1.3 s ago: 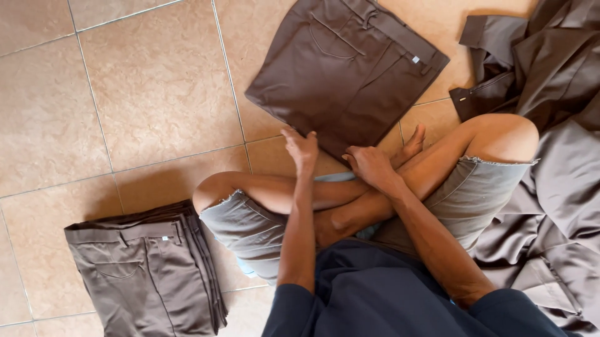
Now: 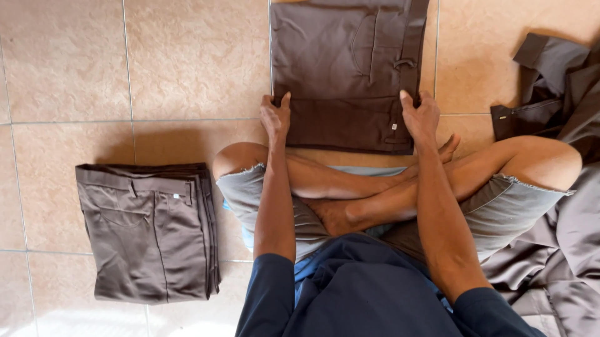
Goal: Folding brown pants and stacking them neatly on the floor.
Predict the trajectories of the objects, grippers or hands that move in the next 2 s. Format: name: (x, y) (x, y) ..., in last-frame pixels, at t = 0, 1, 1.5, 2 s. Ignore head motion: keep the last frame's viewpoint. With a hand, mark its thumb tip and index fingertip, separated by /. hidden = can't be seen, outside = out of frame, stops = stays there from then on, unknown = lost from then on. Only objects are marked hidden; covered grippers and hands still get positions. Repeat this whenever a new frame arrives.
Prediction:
folded brown pants: (347, 75) (283, 90) (29, 288) (90, 334)
left hand: (287, 96)/(277, 100) (208, 124)/(208, 133) outside outside
right hand: (400, 95)/(415, 99) (362, 59)/(360, 44) (118, 156)/(103, 144) (138, 240)/(127, 229)

